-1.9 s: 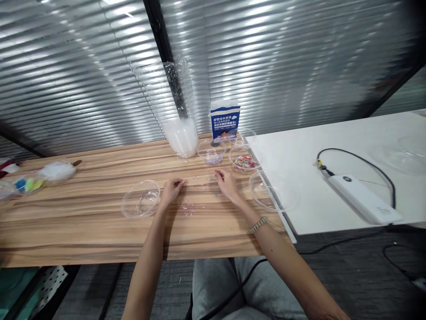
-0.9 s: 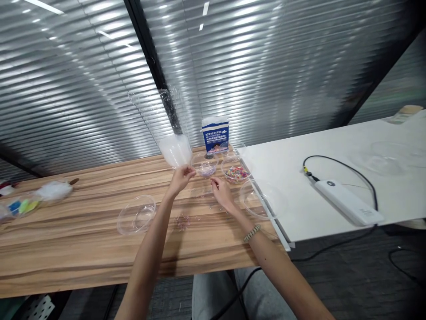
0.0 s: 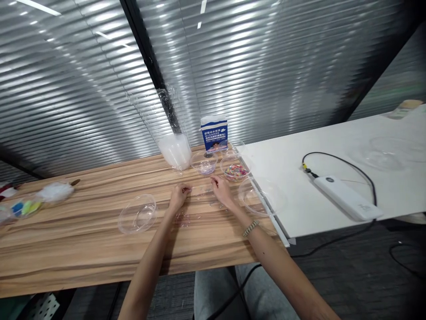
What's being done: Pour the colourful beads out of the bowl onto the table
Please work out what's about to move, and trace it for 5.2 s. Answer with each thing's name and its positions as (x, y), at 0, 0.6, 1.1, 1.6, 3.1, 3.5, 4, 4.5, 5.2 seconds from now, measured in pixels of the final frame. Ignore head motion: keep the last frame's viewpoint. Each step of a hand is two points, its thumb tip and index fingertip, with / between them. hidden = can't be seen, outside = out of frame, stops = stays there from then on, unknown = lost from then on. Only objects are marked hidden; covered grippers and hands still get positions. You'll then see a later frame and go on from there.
left hand: (190, 190)/(192, 190) (191, 191)/(192, 190) (198, 192)/(200, 193) unknown
right hand: (214, 180)/(207, 178) (215, 180)/(209, 178) (216, 179)/(210, 177) (213, 176)/(213, 173) (210, 190)/(209, 186) (206, 195)/(207, 189) (210, 196)/(207, 193) (225, 203)/(209, 195) (227, 206)/(212, 198)

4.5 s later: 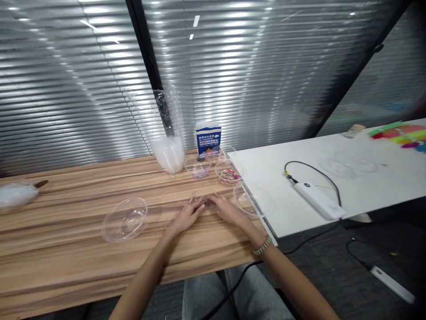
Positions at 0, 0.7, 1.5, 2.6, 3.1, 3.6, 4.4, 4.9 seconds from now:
left hand: (205, 207)/(210, 197) (204, 210)/(209, 200) (201, 208)/(205, 202) (176, 202)/(186, 195) (188, 199)/(193, 192) (190, 202)/(194, 195) (186, 199)/(189, 193) (186, 197)/(188, 206)
right hand: (218, 206)/(203, 199) (221, 210)/(206, 201) (216, 208)/(205, 198) (201, 210)/(192, 201) (204, 203)/(193, 194) (207, 206)/(195, 195) (199, 213)/(186, 208) (204, 197)/(200, 188)

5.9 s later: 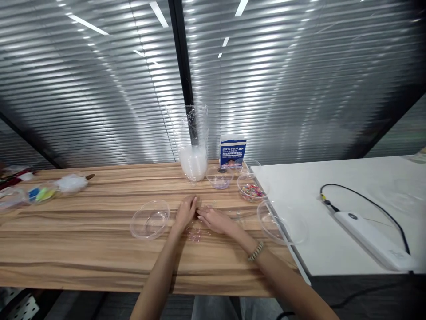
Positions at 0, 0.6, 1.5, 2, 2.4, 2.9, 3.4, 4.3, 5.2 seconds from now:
clear plastic bowl: (150, 220) (150, 220) (150, 220) (152, 219) (147, 260) outside outside stops
bunch of pink beads: (197, 234) (197, 234) (197, 234) (197, 234) (196, 233) (189, 240) (181, 247) (173, 279) (188, 306)
left hand: (196, 199)/(198, 197) (194, 189)/(198, 180) (197, 221)/(202, 215) (146, 230)/(135, 228) (131, 281)/(133, 254) outside outside/(168, 317) outside/(163, 310) outside/(162, 308)
right hand: (199, 217)/(195, 215) (205, 217)/(202, 214) (215, 210)/(212, 204) (194, 222)/(195, 211) (193, 221)/(188, 218) unknown

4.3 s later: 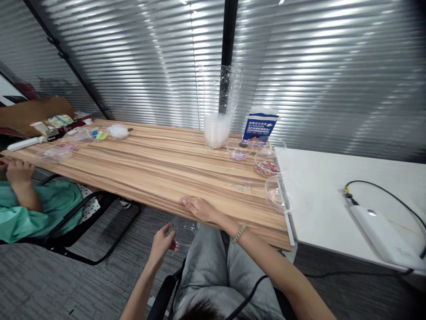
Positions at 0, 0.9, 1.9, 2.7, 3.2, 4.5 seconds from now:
clear plastic bowl: (184, 235) (184, 235) (191, 196) (195, 187) (181, 167) (181, 167)
clear plastic bowl: (287, 194) (287, 194) (287, 194) (287, 194) (287, 194) (243, 254)
bunch of pink beads: (184, 205) (191, 227) (199, 192) (202, 186) (185, 169) (185, 169)
left hand: (173, 235)/(174, 224) (175, 233)/(174, 223) (181, 196)/(181, 186) (185, 188)/(184, 179) (182, 175)/(179, 169) (262, 208)/(271, 206)
right hand: (184, 202)/(179, 205) (197, 191)/(186, 196) (220, 179)/(221, 180) (215, 182)/(212, 180) (297, 194)/(301, 192) (260, 261)/(257, 260)

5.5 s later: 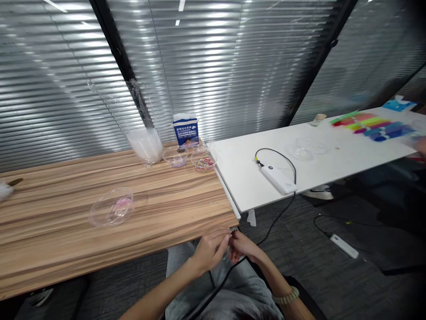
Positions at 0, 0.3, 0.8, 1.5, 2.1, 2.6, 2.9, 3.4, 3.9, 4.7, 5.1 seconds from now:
clear plastic bowl: (111, 207) (111, 207) (111, 207) (111, 207) (111, 207) (123, 196) (103, 209) stops
clear plastic bowl: (214, 255) (214, 248) (215, 258) (188, 196) (188, 183) (158, 176) (158, 176) (136, 181) stops
clear bowl of colourful beads: (203, 160) (203, 160) (203, 160) (203, 160) (203, 160) (203, 160) (202, 160) (207, 163) (204, 163) (198, 171) (197, 177)
clear bowl of purple beads: (176, 157) (176, 157) (176, 157) (176, 157) (176, 157) (176, 157) (176, 157) (175, 156) (177, 162) (167, 166) (167, 166)
bunch of pink beads: (122, 205) (122, 205) (122, 205) (122, 205) (122, 203) (134, 194) (114, 205) stops
bunch of pale blue beads: hidden (213, 241) (212, 251) (188, 201) (187, 185) (160, 179) (160, 178) (141, 184) stops
left hand: (227, 237)/(235, 232) (223, 216)/(222, 203) (215, 290)/(226, 264) (146, 265)/(153, 250) (131, 217)/(125, 211) (141, 201)/(137, 192) (170, 189)/(172, 179) (178, 171)/(180, 163) (180, 171)/(184, 167) (184, 180)/(183, 169) (189, 185)/(185, 177)
right hand: (228, 245)/(223, 245) (230, 246)/(223, 243) (231, 257)/(221, 252) (200, 198)/(199, 188) (199, 185)/(200, 184) (179, 183)/(177, 178) (194, 167)/(189, 165) (223, 156)/(220, 153) (215, 160)/(212, 160) (208, 168)/(208, 171) (203, 150)/(201, 149)

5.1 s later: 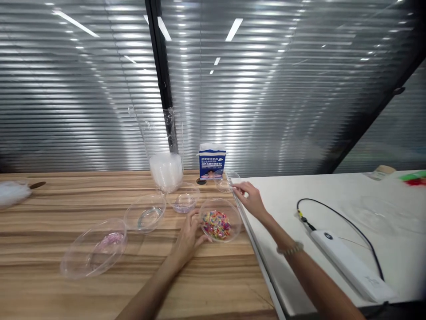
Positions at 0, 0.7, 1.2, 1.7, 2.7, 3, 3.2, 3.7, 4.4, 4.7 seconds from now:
clear bowl of colourful beads: (218, 221) (226, 226) (232, 242) (234, 242) (234, 245) (236, 247) (234, 246) (238, 247) (235, 239) (230, 233)
left hand: (207, 233)/(204, 221) (211, 239)/(208, 223) (215, 251)/(212, 233) (216, 251)/(213, 233) (215, 253)/(212, 234) (214, 256)/(212, 235) (215, 258)/(212, 235) (219, 261)/(216, 236) (216, 255)/(212, 230) (211, 250)/(207, 226)
right hand: (233, 189)/(229, 187) (203, 175)/(206, 181) unknown

